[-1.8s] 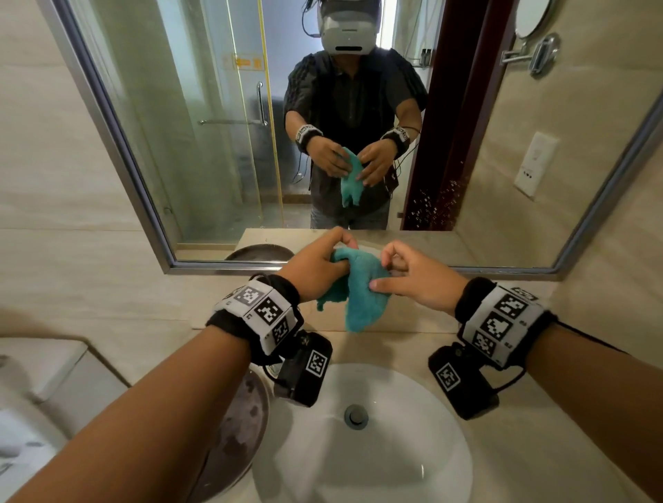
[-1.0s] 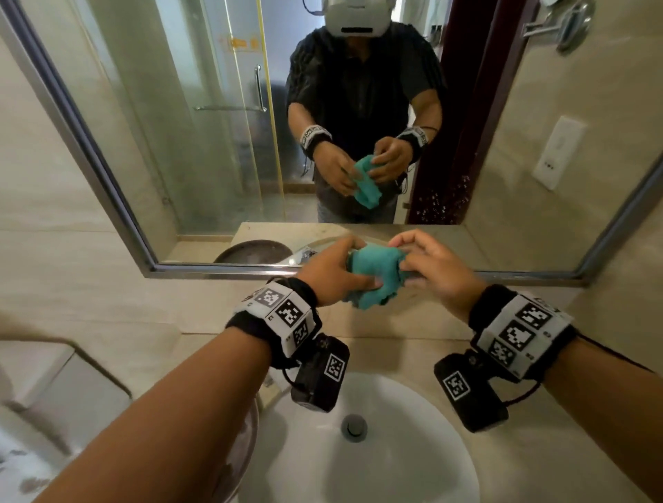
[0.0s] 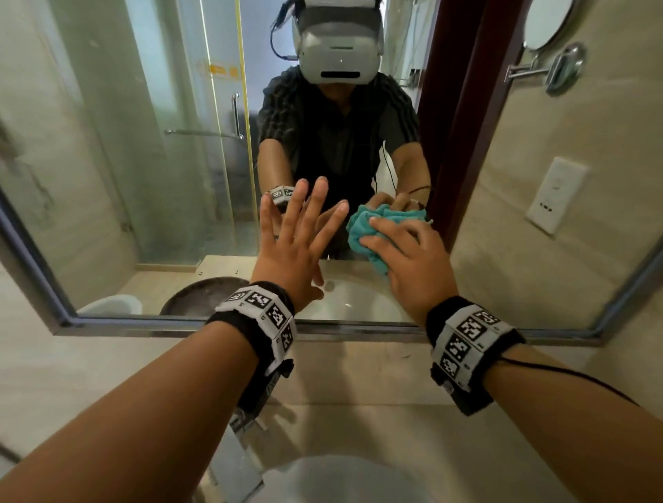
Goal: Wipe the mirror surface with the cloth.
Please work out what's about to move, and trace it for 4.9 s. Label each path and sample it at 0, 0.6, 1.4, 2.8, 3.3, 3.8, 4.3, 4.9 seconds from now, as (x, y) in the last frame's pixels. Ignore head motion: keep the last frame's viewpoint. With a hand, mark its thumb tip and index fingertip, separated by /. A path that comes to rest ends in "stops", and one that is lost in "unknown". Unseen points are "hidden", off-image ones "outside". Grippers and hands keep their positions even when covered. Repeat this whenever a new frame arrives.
teal cleaning cloth: (377, 234) (367, 280) (350, 288) (385, 236) (386, 246) (380, 266) (370, 298) (379, 320)
left hand: (324, 291)/(337, 202) (322, 293)/(337, 200) (321, 290)/(335, 201) (334, 314)/(351, 234) (339, 316)/(352, 245) (340, 316)/(351, 244) (342, 315)/(349, 245) (339, 322)/(348, 245)
right hand: (377, 251)/(368, 230) (376, 295)/(354, 275) (360, 302)/(340, 289) (390, 257)/(375, 233) (391, 267)/(381, 246) (384, 285)/(376, 267) (374, 320)/(364, 300) (390, 341)/(377, 322)

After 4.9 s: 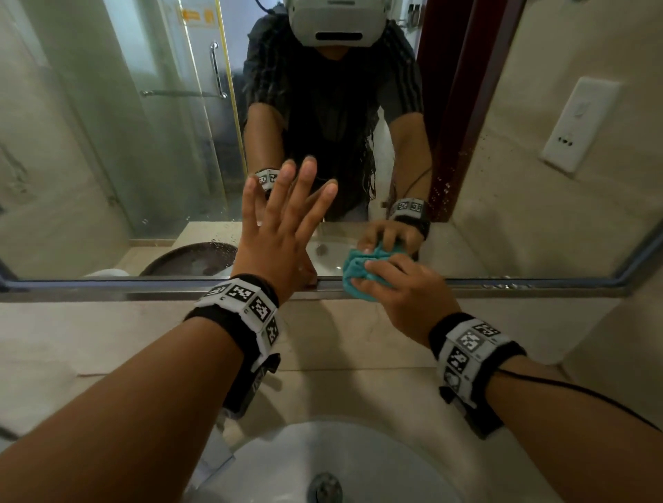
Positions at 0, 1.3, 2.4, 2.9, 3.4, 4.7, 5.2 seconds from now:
teal cleaning cloth: (367, 274) (394, 211) (422, 142) (431, 117) (420, 141) (408, 232) (400, 245)
left hand: (320, 277)/(323, 179) (351, 261)/(356, 169) (351, 262)/(357, 172) (354, 266)/(357, 173) (353, 267)/(357, 173) (400, 241)/(387, 151) (397, 237)/(389, 153)
right hand: (380, 297)/(365, 277) (404, 225)/(389, 205) (421, 172)/(418, 133) (428, 159)/(425, 110) (422, 175)/(416, 131) (413, 247)/(398, 223) (411, 262)/(396, 238)

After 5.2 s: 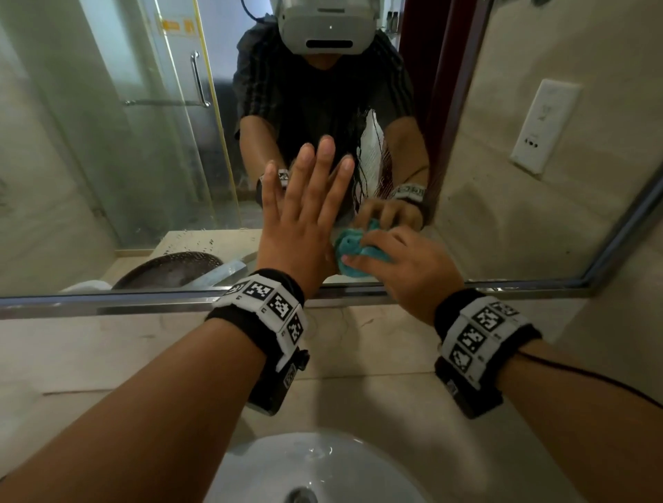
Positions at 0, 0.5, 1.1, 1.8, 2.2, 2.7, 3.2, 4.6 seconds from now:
teal cleaning cloth: (359, 252) (367, 266) (379, 274) (403, 173) (391, 277) (392, 277) (402, 270) (415, 218)
left hand: (356, 243)/(338, 160) (359, 256)/(337, 158) (354, 275)/(349, 194) (349, 278)/(348, 196) (351, 278)/(351, 197) (352, 278)/(348, 196) (356, 276)/(358, 189) (389, 262)/(386, 173)
right hand: (372, 268)/(355, 245) (374, 290)/(363, 266) (391, 292)/(376, 272) (407, 196)/(401, 164) (406, 296)/(389, 279) (404, 296)/(388, 278) (408, 286)/(397, 265) (420, 237)/(410, 214)

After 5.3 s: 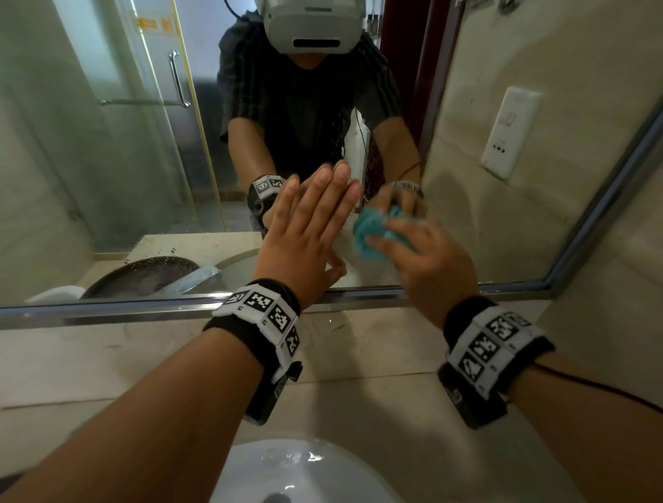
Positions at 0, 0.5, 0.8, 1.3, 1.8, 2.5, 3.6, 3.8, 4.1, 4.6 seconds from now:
teal cleaning cloth: (379, 234) (386, 221) outside outside (461, 52) (409, 281) (445, 279) (421, 285) (448, 281) (446, 282)
left hand: (349, 262)/(349, 183) (330, 226)/(360, 151) (372, 130)/outside (370, 144)/outside (372, 141)/outside (402, 276)/(402, 196) (394, 297)/(412, 244) (403, 295)/(414, 243) (396, 284)/(416, 244) (401, 286)/(416, 243)
right hand: (389, 250)/(377, 230) (392, 238)/(382, 220) outside outside (468, 98)/(454, 46) (419, 298)/(402, 282) (452, 301)/(443, 280) (419, 306)/(413, 290) (445, 298)/(440, 288) (450, 298)/(440, 289)

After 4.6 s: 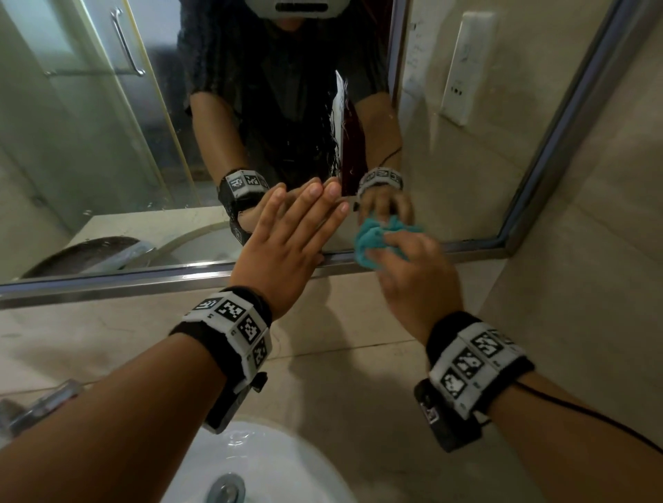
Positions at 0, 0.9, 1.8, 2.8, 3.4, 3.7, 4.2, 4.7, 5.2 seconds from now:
teal cleaning cloth: (381, 244) (406, 239) (398, 238) (491, 208) (435, 166) (486, 194) (407, 200) (402, 185) (490, 157)
left hand: (327, 251)/(339, 198) (335, 260)/(340, 199) (337, 260)/(339, 200) (338, 260)/(338, 201) (336, 261)/(337, 201) (329, 254)/(341, 191) (321, 240)/(330, 142) stops
right hand: (383, 261)/(376, 252) (401, 265)/(402, 241) (404, 265)/(398, 238) (495, 229)/(501, 200) (434, 183)/(436, 163) (481, 211)/(491, 185) (407, 225)/(395, 196) (409, 209)/(407, 180) (491, 177)/(492, 148)

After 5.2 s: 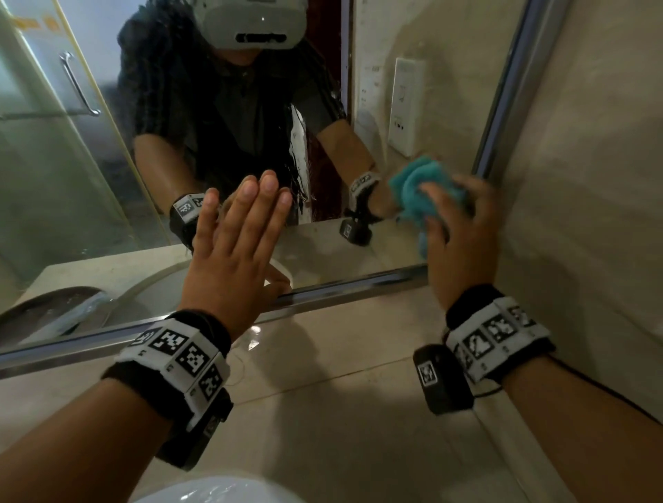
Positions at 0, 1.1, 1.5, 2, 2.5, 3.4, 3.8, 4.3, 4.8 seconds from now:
teal cleaning cloth: (426, 194) (346, 179) (322, 226) (302, 173) (297, 220) (254, 242) (267, 84) (323, 125) (408, 16)
left hand: (282, 279)/(275, 191) (266, 256)/(258, 128) (274, 253)/(255, 126) (240, 248)/(206, 122) (241, 250)/(206, 125) (225, 260)/(183, 145) (221, 264)/(184, 144) (253, 189)/(217, 14) (262, 183)/(236, 1)
right hand: (429, 212)/(427, 186) (353, 194)/(338, 167) (328, 243)/(308, 226) (322, 190)/(296, 162) (316, 242)/(293, 217) (280, 278)/(241, 246) (279, 121)/(256, 75) (337, 149)/(324, 104) (396, 62)/outside

